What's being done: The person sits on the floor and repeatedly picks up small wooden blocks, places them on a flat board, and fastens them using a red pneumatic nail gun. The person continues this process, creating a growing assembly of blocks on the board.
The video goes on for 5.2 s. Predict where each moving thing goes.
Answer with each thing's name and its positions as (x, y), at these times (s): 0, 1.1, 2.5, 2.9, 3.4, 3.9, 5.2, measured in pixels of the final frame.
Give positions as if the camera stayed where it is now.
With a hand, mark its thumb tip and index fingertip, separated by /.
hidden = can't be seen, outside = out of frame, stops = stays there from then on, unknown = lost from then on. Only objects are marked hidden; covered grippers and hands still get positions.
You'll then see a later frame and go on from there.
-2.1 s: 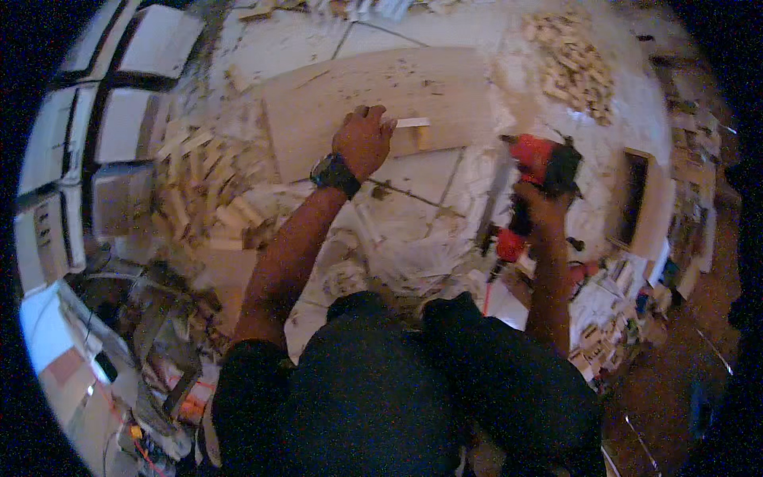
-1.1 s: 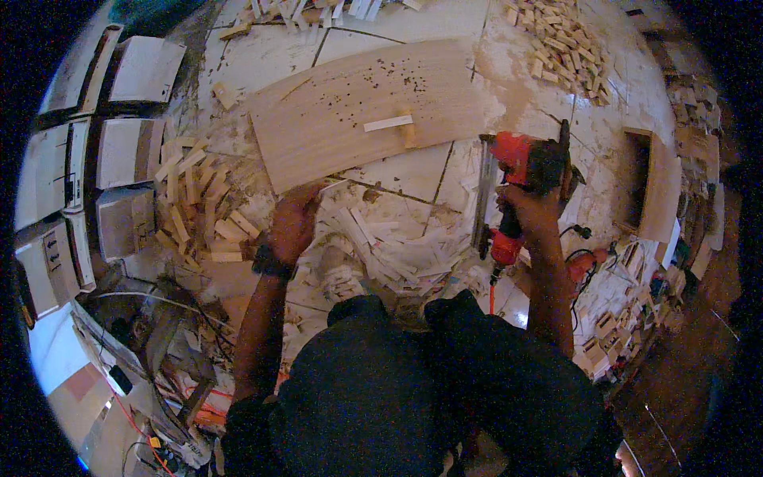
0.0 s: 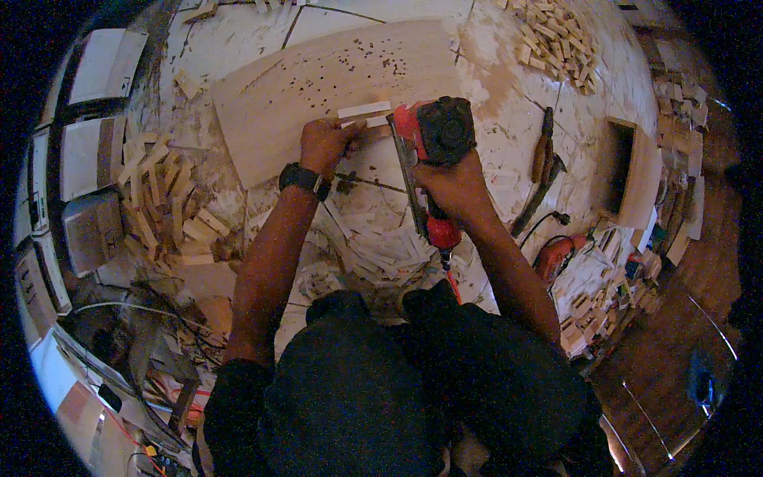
red pneumatic nail gun: (432, 157) (505, 163) (528, 190) (526, 188) (535, 195) (535, 196) (438, 142)
small wooden block: hidden hidden hidden (351, 121) (390, 116) (387, 110) (387, 110)
thin white strip: hidden hidden hidden hidden hidden (450, 159) (378, 112)
left hand: (361, 128)/(354, 137) (356, 125)/(349, 132) (229, 237)/(227, 220) (353, 107)/(332, 112) (376, 101)/(357, 92) (436, 169)/(433, 160) (373, 112)/(369, 114)
right hand: (417, 170)/(420, 145) (483, 169)/(495, 154) (512, 191)/(526, 179) (511, 191)/(526, 176) (521, 195)/(532, 185) (522, 197)/(531, 186) (423, 156)/(423, 123)

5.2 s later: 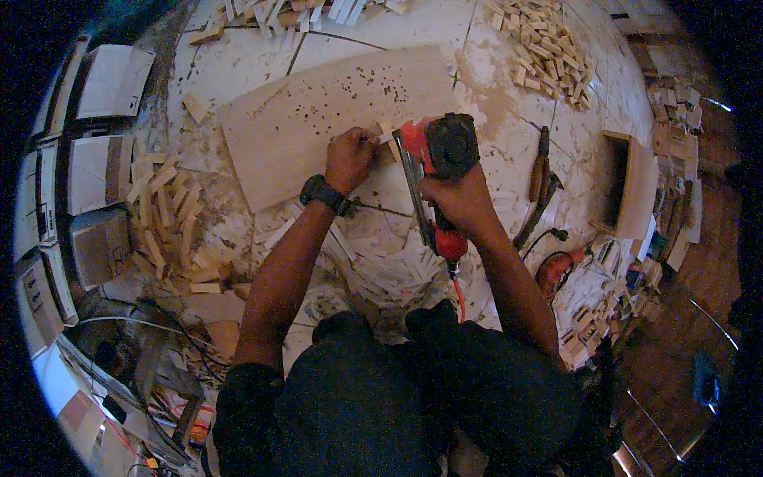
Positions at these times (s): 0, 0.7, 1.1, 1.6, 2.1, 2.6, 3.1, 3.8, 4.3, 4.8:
red pneumatic nail gun: (438, 169) (428, 164) (516, 185) (521, 209) (510, 197) (459, 186) (436, 176) (465, 176) (511, 192) (515, 194)
thin white strip: (380, 140) (380, 139) (379, 135) (370, 138) (370, 138) (370, 138) (370, 138) (370, 133) (272, 59) hidden
thin white strip: hidden hidden hidden (407, 264) (374, 172) (377, 146) (374, 146) (377, 140) (281, 63) hidden
left hand: (375, 139)/(371, 140) (377, 138)/(369, 140) (365, 132)/(357, 125) (395, 263)/(398, 252) (366, 183)/(363, 184) (370, 158)/(363, 166) (372, 153)/(364, 161) (365, 150)/(359, 157) (272, 76)/(265, 72) (236, 163)/(223, 151)
right hand: (424, 183)/(423, 151) (414, 174)/(418, 151) (497, 192)/(506, 176) (505, 213)/(514, 199) (491, 204)/(500, 189) (445, 198)/(451, 173) (422, 193)/(418, 157) (448, 188)/(454, 174) (498, 196)/(512, 180) (500, 196)/(513, 179)

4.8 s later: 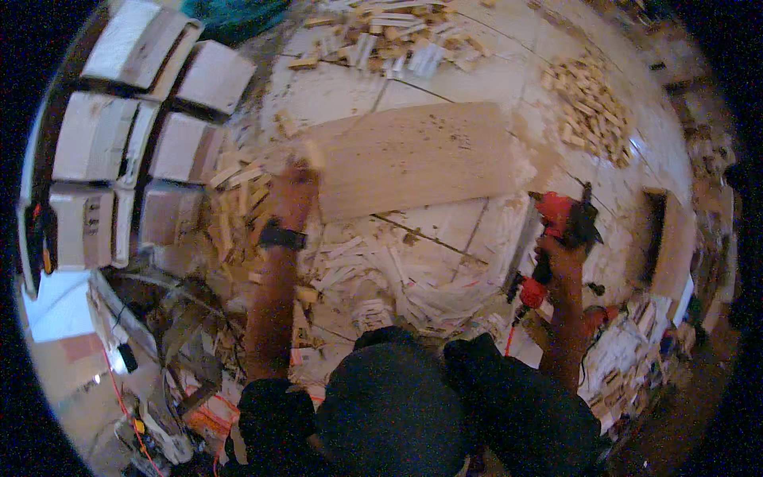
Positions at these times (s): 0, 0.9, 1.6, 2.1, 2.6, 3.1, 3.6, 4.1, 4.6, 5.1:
red pneumatic nail gun: (554, 238) (560, 251) (520, 220) (498, 208) (496, 210) (496, 206) (560, 250) (550, 250) (517, 236) (497, 221)
small wooden block: (314, 155) (467, 179) stops
thin white strip: hidden hidden hidden hidden hidden hidden hidden (415, 219) (455, 187) (453, 186)
left hand: (315, 180)/(305, 167) (442, 234)/(432, 225) (450, 174)/(442, 170) (453, 177)/(445, 179) (455, 178)/(445, 179) (454, 178)/(444, 179) (405, 257)/(411, 245) (425, 225)/(423, 220) (447, 193)/(441, 197) (448, 190)/(441, 195)
right hand: (542, 239)/(554, 225) (544, 256)/(555, 243) (506, 228)/(515, 210) (485, 219)/(490, 209) (484, 220)/(489, 207) (482, 215)/(489, 202) (544, 252)/(555, 239) (533, 253)/(540, 243) (501, 245)/(510, 229) (484, 232)/(491, 212)

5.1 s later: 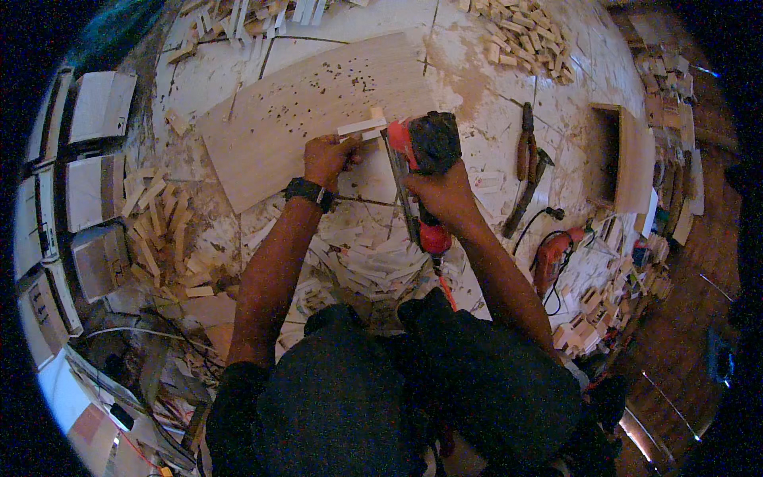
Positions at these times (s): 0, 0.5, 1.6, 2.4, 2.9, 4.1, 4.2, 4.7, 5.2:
red pneumatic nail gun: (422, 165) (425, 160) (502, 181) (504, 189) (512, 191) (521, 202) (520, 200) (514, 191) (507, 180)
small wooden block: hidden hidden hidden (320, 108) (395, 115) stops
small wooden block: hidden hidden hidden (308, 116) (345, 89) (349, 124) stops
thin white strip: hidden hidden hidden hidden hidden (401, 202) (388, 194) (361, 206) (373, 118)
left hand: (362, 140)/(356, 148) (357, 141)/(348, 150) (188, 219)/(174, 209) (328, 133)/(314, 124) (356, 96)/(336, 76) (403, 196)/(396, 190) (386, 190)/(380, 184) (365, 197)/(362, 194) (359, 126)/(357, 115)
right hand: (410, 180)/(413, 156) (411, 172)/(415, 150) (486, 184)/(495, 174) (490, 193)/(502, 179) (500, 195)/(510, 183) (507, 206)/(515, 196) (507, 201)/(516, 191) (498, 196)/(508, 184) (490, 186)/(499, 166)

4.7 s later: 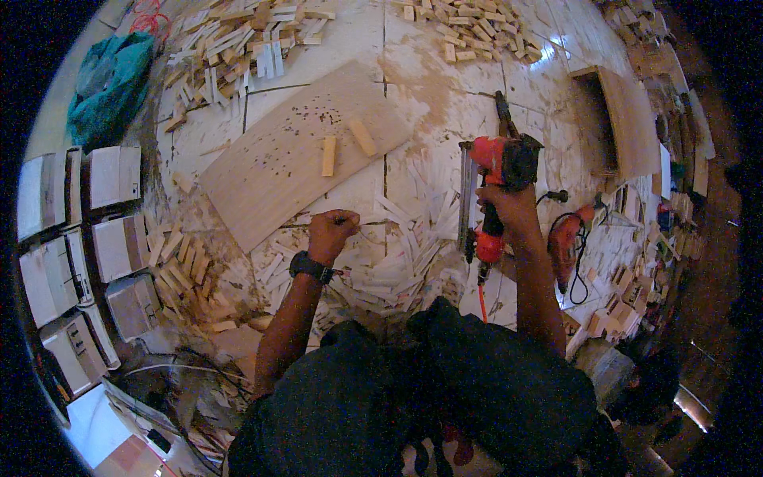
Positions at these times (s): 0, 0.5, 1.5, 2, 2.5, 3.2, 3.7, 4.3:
red pneumatic nail gun: (496, 182) (483, 173) (418, 149) (405, 145) (394, 150) (468, 150) (492, 184) (476, 177)
thin white strip: (354, 229) (345, 145) (344, 131) (345, 132) (343, 134) (352, 133) (345, 134) (345, 134)
left hand: (358, 220)/(356, 218) (338, 156)/(335, 147) (342, 136)/(330, 144) (344, 143)/(330, 144) (345, 137)/(337, 135) (348, 135)/(333, 130) (395, 225)/(396, 209) (348, 164)/(346, 158)
right hand: (480, 191)/(489, 177) (466, 184)/(474, 161) (405, 164)/(406, 144) (392, 160)/(393, 141) (381, 168)/(379, 148) (453, 154)/(460, 141) (475, 192)/(482, 177) (460, 188)/(465, 169)

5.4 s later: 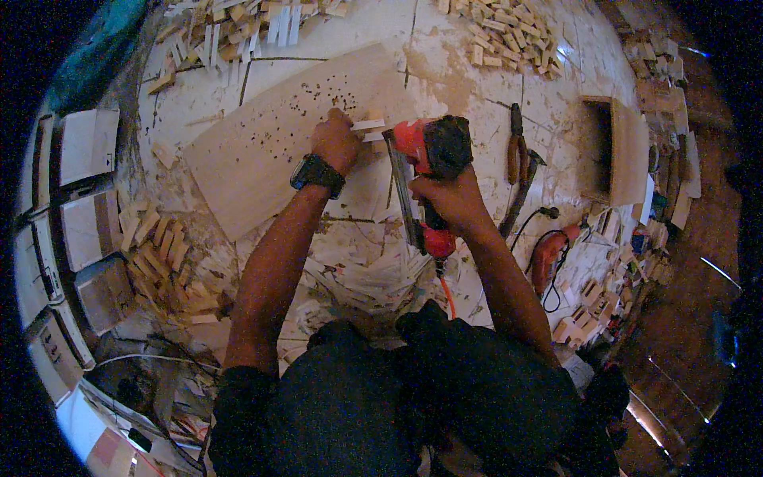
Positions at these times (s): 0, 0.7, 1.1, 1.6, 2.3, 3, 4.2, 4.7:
red pneumatic nail gun: (428, 167) (411, 167) (477, 180) (481, 187) (481, 194) (490, 205) stops
small wooden block: (332, 142) (332, 142) (332, 142) (332, 142) (332, 142) (352, 145) (340, 145) (334, 144)
left hand: (360, 135)/(344, 124) (364, 133)/(349, 122) (360, 134)/(357, 118) (260, 3)/(260, 4) (278, 18)/(267, 20) (359, 166)/(341, 154) (338, 146)/(321, 147) (339, 152)/(319, 152)
right hand: (414, 182)/(420, 159) (394, 184)/(395, 156) (461, 187)/(469, 171) (466, 194)/(475, 176) (467, 202)/(478, 186) (476, 208)/(485, 189) (475, 213)/(483, 192) (472, 212)/(478, 188)

